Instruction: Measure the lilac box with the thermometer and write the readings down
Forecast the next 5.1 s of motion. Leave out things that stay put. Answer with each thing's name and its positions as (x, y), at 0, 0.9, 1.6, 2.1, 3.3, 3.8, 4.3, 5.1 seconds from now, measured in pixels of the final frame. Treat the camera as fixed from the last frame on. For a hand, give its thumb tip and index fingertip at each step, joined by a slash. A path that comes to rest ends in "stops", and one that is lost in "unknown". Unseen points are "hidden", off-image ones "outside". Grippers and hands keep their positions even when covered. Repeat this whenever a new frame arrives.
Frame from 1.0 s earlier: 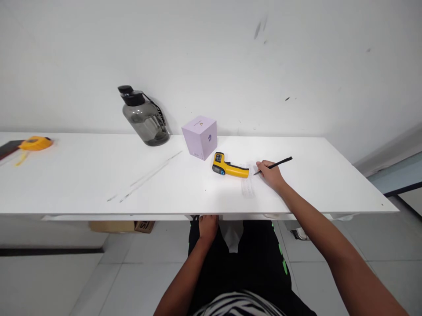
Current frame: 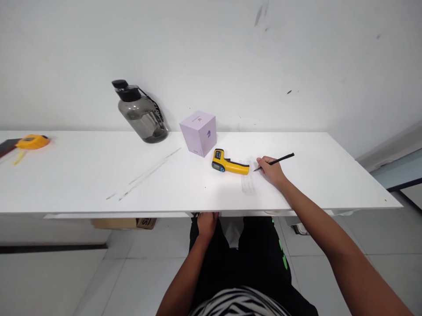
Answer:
lilac box: (199, 133) (199, 130) (203, 135) (212, 137) (189, 131) stops
yellow infrared thermometer: (227, 163) (227, 163) (230, 148) (231, 150) (218, 166) stops
black pen: (274, 162) (245, 154) (253, 153) (253, 153) (240, 154) (263, 154) (274, 176) (271, 174)
left hand: (215, 212)/(211, 211) (206, 143)/(180, 132) (206, 141)/(194, 140) (216, 147)/(203, 143) (198, 141)/(168, 134) (262, 216)/(253, 191) (245, 206)/(250, 191) (242, 205)/(252, 191)
right hand: (257, 159)/(260, 169) (246, 156)/(248, 145) (225, 157)/(225, 156) (225, 162)/(227, 157) (242, 150)/(241, 143) (255, 151)/(257, 152) (254, 169)/(252, 176) (251, 172)/(254, 181)

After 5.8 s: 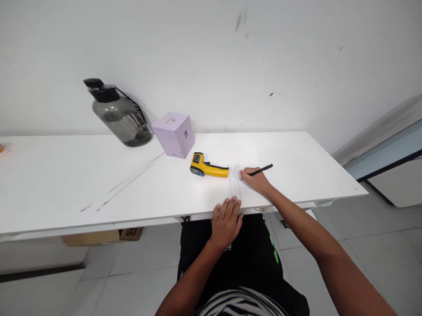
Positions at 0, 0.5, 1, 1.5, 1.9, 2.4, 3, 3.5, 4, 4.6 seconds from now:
lilac box: (175, 135) (175, 135) (175, 135) (175, 135) (175, 135) (175, 135) (186, 138) (193, 141) (195, 140) (174, 136)
yellow infrared thermometer: (206, 168) (206, 168) (206, 168) (206, 168) (204, 167) (205, 160) (216, 149) (214, 151) (215, 149) (202, 164)
black pen: (257, 171) (259, 170) (261, 174) (241, 155) (239, 152) stops
left hand: (240, 215)/(241, 200) (240, 215)/(240, 201) (240, 214)/(240, 202) (241, 216)/(241, 201) (241, 217)/(240, 202) (209, 205)/(197, 189) (193, 150)/(179, 143) (200, 152)/(187, 144) (201, 152)/(186, 143) (189, 149)/(157, 142)
right hand: (240, 172)/(244, 181) (241, 171)/(244, 180) (242, 167)/(241, 174) (252, 155)/(250, 153) (210, 178)/(214, 157) (207, 167)/(207, 163) (210, 163)/(213, 159) (210, 165)/(213, 161) (210, 162)/(212, 156) (205, 170)/(207, 159)

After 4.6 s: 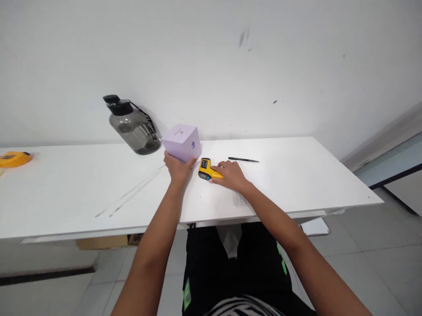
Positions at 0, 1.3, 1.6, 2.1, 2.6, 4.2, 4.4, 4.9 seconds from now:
black pen: (243, 160) (264, 181) (264, 181) (264, 179) (264, 180) (267, 182) (269, 191) (244, 158)
left hand: (196, 156)/(166, 150) (245, 216)/(244, 201) (245, 216)/(245, 202) (244, 217)/(245, 201) (243, 244)/(245, 237) unknown
right hand: (212, 177)/(213, 166) (244, 182)/(251, 191) (245, 181)/(250, 190) (245, 181)/(251, 190) (246, 180)/(252, 190) (249, 176)/(250, 184) (249, 177)/(248, 180) (255, 157)/(254, 154)

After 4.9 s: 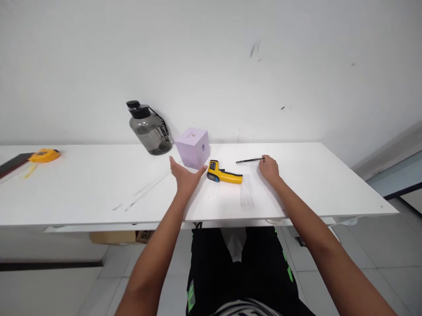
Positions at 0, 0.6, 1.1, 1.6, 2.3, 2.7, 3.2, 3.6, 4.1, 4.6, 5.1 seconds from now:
lilac box: (193, 148) (195, 148) (203, 152) (208, 153) (197, 149) stops
yellow infrared thermometer: (222, 175) (217, 173) (227, 161) (227, 161) (240, 153) (238, 153) (231, 155) (218, 187) stops
black pen: (251, 161) (247, 164) (247, 164) (247, 164) (247, 164) (247, 164) (247, 164) (247, 164) (237, 171) (246, 162) (275, 180)
left hand: (205, 168)/(173, 156) (201, 159)/(185, 155) (208, 163)/(195, 157) (213, 166)/(201, 158) (207, 163)/(187, 156) (208, 164)/(187, 155) (208, 164)/(187, 155) (206, 161)/(183, 153) (260, 240)/(260, 221) (265, 224)/(259, 204) (264, 223)/(259, 204)
right hand: (262, 161)/(260, 157) (222, 185)/(223, 173) (222, 174)/(224, 172) (221, 176)/(223, 170) (230, 164)/(237, 152) (227, 165)/(235, 152) (224, 169)/(233, 151) (222, 198)/(219, 181) (241, 167)/(241, 167) (250, 165)/(247, 163) (256, 172)/(253, 180)

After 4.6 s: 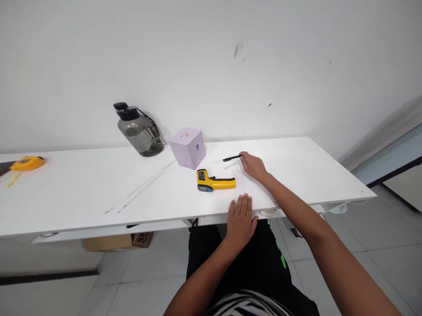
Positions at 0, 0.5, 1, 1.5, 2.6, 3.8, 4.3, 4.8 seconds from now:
black pen: (235, 157) (262, 172) stops
left hand: (258, 216)/(251, 198) (257, 215)/(251, 198) (257, 215)/(252, 197) (257, 215)/(252, 198) (257, 215)/(252, 197) (216, 222)/(213, 223) stops
right hand: (241, 161)/(239, 160) (247, 167)/(245, 175) (246, 177)/(247, 187) (246, 177)/(247, 187) (248, 177)/(249, 187) stops

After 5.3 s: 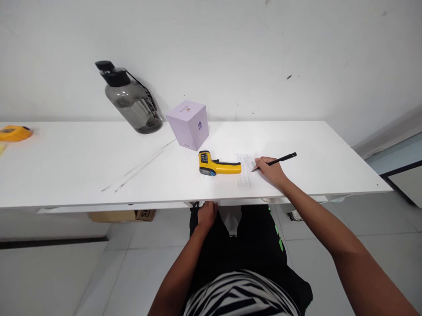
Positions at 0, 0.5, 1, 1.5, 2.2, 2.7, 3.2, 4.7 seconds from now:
lilac box: (189, 125) (189, 125) (189, 125) (186, 126) (192, 130) (198, 131) (186, 125) (182, 126)
yellow infrared thermometer: (216, 165) (216, 165) (216, 165) (209, 164) (222, 142) (220, 145) (216, 158) (216, 160)
black pen: (274, 162) (257, 165) (251, 155) (249, 146) (249, 146) (249, 146) (249, 146) (240, 151)
left hand: (215, 204)/(212, 204) (193, 195)/(184, 187) (197, 137)/(170, 127) (189, 135)/(174, 133) (193, 138)/(183, 136) (200, 143)/(188, 136) (195, 138)/(174, 132) unknown
right hand: (255, 159)/(256, 170) (256, 158)/(253, 152) (259, 157)/(255, 152) (213, 175)/(213, 156) (215, 151)/(219, 152) (214, 153)/(217, 153) (219, 170)/(216, 156) (242, 149)/(242, 136)

